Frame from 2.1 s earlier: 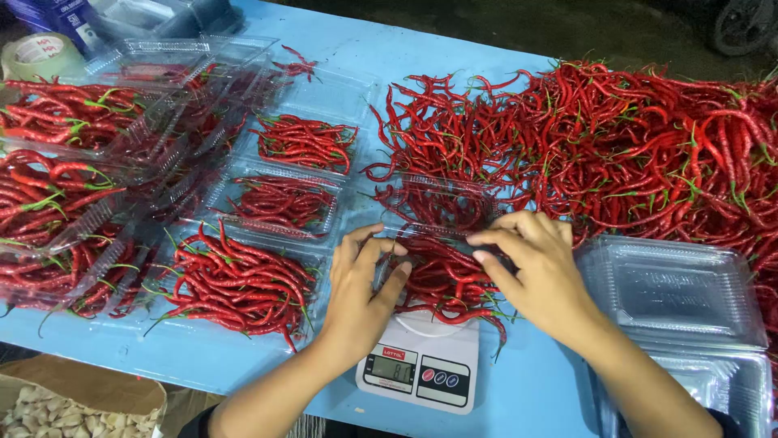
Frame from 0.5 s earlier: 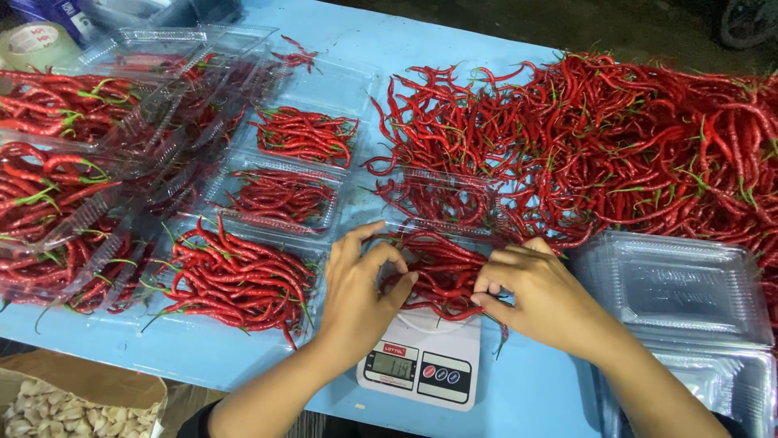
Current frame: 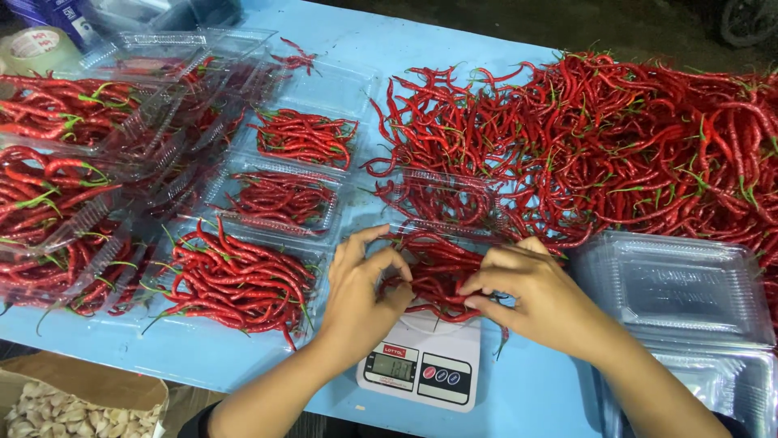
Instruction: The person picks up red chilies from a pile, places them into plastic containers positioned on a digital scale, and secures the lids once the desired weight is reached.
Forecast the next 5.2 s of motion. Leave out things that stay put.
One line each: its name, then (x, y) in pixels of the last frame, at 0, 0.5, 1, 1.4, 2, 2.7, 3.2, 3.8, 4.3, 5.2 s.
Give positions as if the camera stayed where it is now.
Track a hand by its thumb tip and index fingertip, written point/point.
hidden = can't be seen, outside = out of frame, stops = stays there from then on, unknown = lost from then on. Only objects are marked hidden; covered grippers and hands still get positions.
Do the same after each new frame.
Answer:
red chili pepper: hidden hidden hidden (522, 226) (488, 238) hidden hidden hidden hidden hidden
red chili pepper: hidden hidden hidden hidden hidden hidden hidden hidden (519, 245) (558, 232)
left hand: (406, 288)/(404, 281) (394, 276)/(397, 265) (389, 268)/(396, 246) (389, 269)/(396, 247) (387, 262)/(385, 236) (403, 267)/(416, 241) (391, 256)/(395, 231) (381, 252)/(381, 227) (382, 250)/(378, 223) (384, 250)/(376, 223)
right hand: (469, 301)/(470, 298) (500, 256)/(491, 252) (549, 230)/(535, 223) (530, 236)/(530, 230) (499, 249)/(498, 239) (470, 269)/(460, 262) (570, 199)/(556, 188) (548, 216)/(541, 208) (529, 243)/(529, 239) (581, 247)/(583, 240)

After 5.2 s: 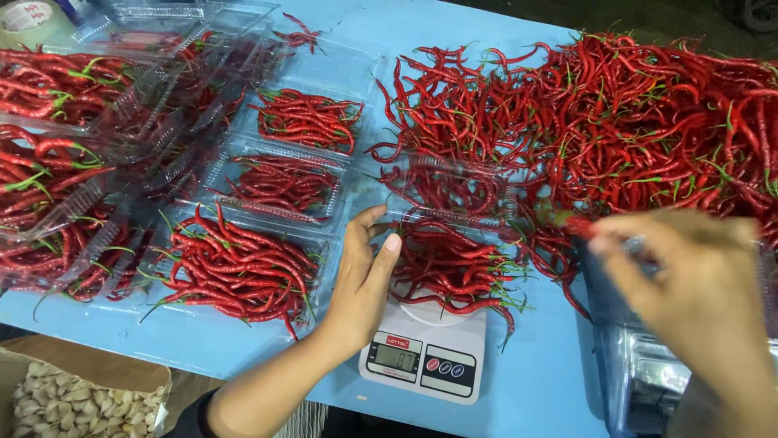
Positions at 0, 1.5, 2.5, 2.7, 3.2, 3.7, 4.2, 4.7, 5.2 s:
red chili pepper: (575, 225) (470, 255) hidden hidden hidden hidden hidden hidden hidden
red chili pepper: hidden hidden (543, 207) (573, 198) hidden hidden hidden hidden hidden
left hand: (391, 241)/(383, 212) (416, 284)/(392, 215) (403, 244)/(408, 228) (400, 242)/(404, 222) (394, 236)/(403, 220) (389, 237)/(390, 203) (392, 237)/(392, 204) (392, 239)/(392, 203) (395, 245)/(388, 206)
right hand: (599, 241)/(601, 235) (486, 317)/(480, 317) (556, 218)/(554, 211) (576, 195)/(574, 181) (519, 230)/(512, 216) (564, 201)/(560, 193) (558, 201)/(554, 194) (553, 203)/(550, 197) (600, 174)/(588, 167)

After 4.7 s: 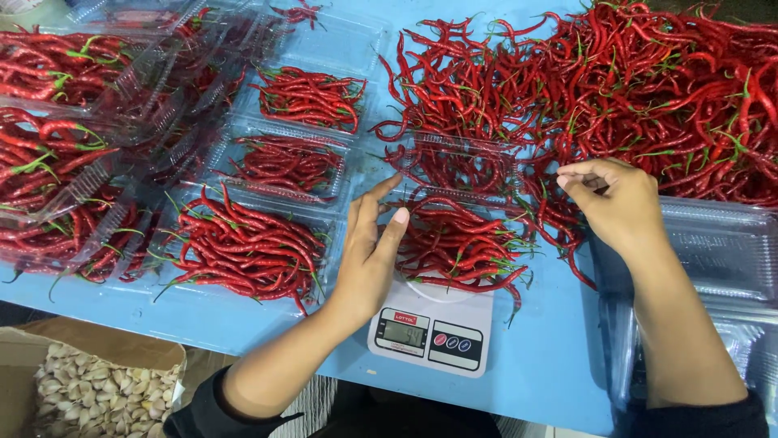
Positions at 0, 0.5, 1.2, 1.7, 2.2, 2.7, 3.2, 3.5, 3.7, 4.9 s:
long curved red chili pepper: hidden hidden (566, 157) (569, 148) (549, 172) (554, 147) (488, 192) (465, 206) (465, 206) hidden
left hand: (401, 215)/(400, 180) (404, 222)/(396, 183) (406, 223)/(396, 184) (406, 221)/(399, 185) (403, 222)/(392, 187) (403, 221)/(392, 188) (400, 219)/(389, 187) (398, 218)/(388, 187) (397, 217)/(387, 187) (391, 213)/(381, 184)
right hand: (564, 178)/(560, 172) (613, 147)/(600, 141) (562, 161)/(565, 167) (574, 143)/(577, 125) (538, 174)/(544, 176) (583, 154)/(582, 159) (515, 190)/(506, 182) (515, 204)/(510, 204) (502, 214)/(495, 209) (597, 165)/(578, 165)

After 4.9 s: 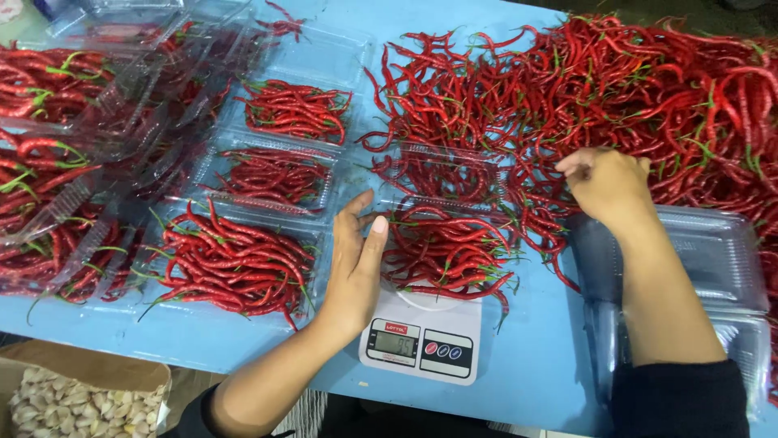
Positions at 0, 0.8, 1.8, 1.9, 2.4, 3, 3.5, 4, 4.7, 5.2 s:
thin red chili pepper: hidden hidden hidden hidden hidden (523, 194) (584, 129) hidden hidden hidden
right hand: (576, 173)/(558, 173) (563, 155)/(565, 138) (547, 165)/(542, 151) (558, 162)/(555, 144) (556, 159)/(553, 145) (517, 206)/(521, 193) (562, 148)/(566, 138) (489, 242)/(483, 230) (537, 185)/(536, 177) (540, 186)/(542, 185)

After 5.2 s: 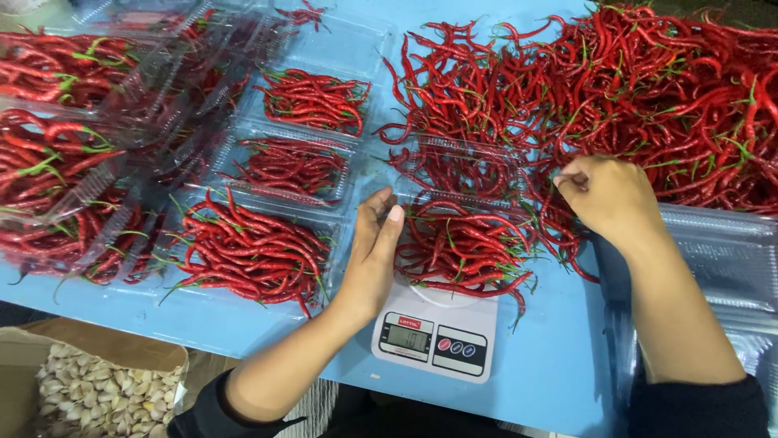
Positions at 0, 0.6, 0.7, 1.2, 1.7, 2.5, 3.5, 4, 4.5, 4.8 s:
clear clamshell container of red chilies: (464, 225) (463, 221) (463, 214) (454, 195) (311, 143) (295, 132) (302, 144) (294, 136) stops
left hand: (393, 213)/(388, 191) (396, 216)/(381, 192) (394, 217)/(379, 190) (351, 214)/(345, 173) (246, 131)/(204, 101) (250, 159)/(206, 126) (280, 196)/(241, 168) (272, 178)/(226, 153) (245, 251)/(223, 257) (295, 233)/(274, 241)
right hand: (561, 182)/(563, 182) (539, 203)/(530, 200) (541, 198)/(530, 196) (536, 172)/(524, 172) (398, 123)/(390, 120) (371, 123)/(368, 124) (357, 151)/(364, 135) (363, 140)/(370, 141) (401, 139)/(414, 111) (448, 154)/(451, 116)

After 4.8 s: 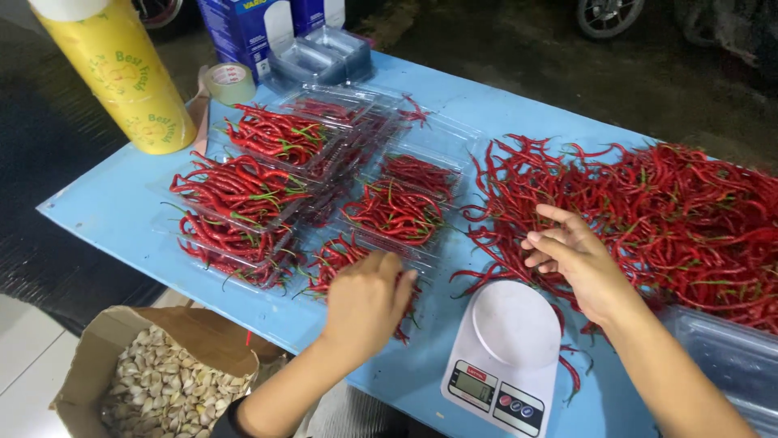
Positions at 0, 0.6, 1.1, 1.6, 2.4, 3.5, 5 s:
empty clear clamshell container: (727, 377) (727, 377) (727, 377) (727, 377) outside outside outside
left hand: (412, 273)/(395, 275) (569, 355)/(551, 332) (634, 397)/(641, 364) outside/(680, 392) (712, 393)/(708, 324) (708, 322)/(709, 309) (725, 350)/(708, 346)
right hand: (534, 237)/(536, 210) (648, 314)/(636, 291) (705, 332)/(689, 312) (701, 327)/(701, 307) (747, 329)/(745, 318) (734, 332)/(731, 308) (748, 335)/(775, 298)

